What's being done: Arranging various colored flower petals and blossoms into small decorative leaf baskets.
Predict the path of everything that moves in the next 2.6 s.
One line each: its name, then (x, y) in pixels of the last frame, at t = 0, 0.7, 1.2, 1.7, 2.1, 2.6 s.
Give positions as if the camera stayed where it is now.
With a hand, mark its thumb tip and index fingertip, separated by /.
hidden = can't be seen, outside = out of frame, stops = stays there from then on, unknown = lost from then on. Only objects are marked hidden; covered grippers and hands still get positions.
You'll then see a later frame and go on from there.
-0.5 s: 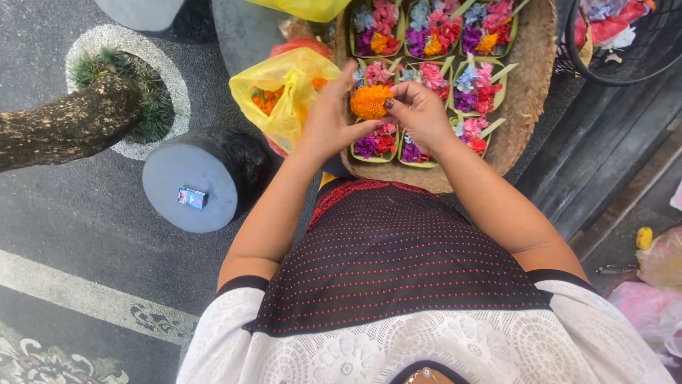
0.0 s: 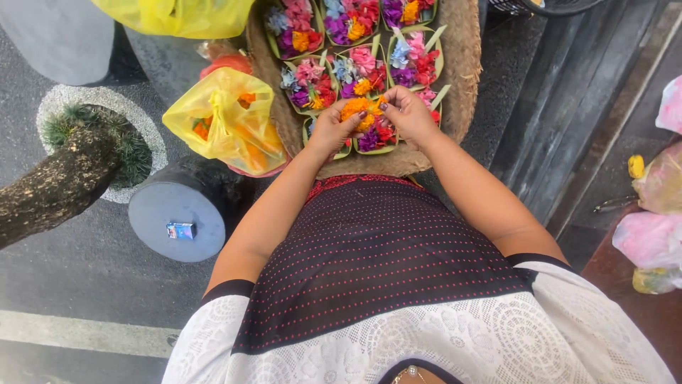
orange marigold blossom: (360, 111) (343, 110) (375, 128) (352, 121) (353, 126) (340, 135)
left hand: (360, 114)/(362, 104) (346, 113)/(342, 103) (371, 130)/(370, 122) (352, 119)/(346, 115) (353, 125)/(349, 112) (342, 137)/(343, 122)
right hand: (381, 104)/(383, 101) (418, 84)/(414, 75) (393, 120)/(391, 117) (418, 112)/(417, 107) (376, 124)/(376, 114) (375, 138)/(377, 133)

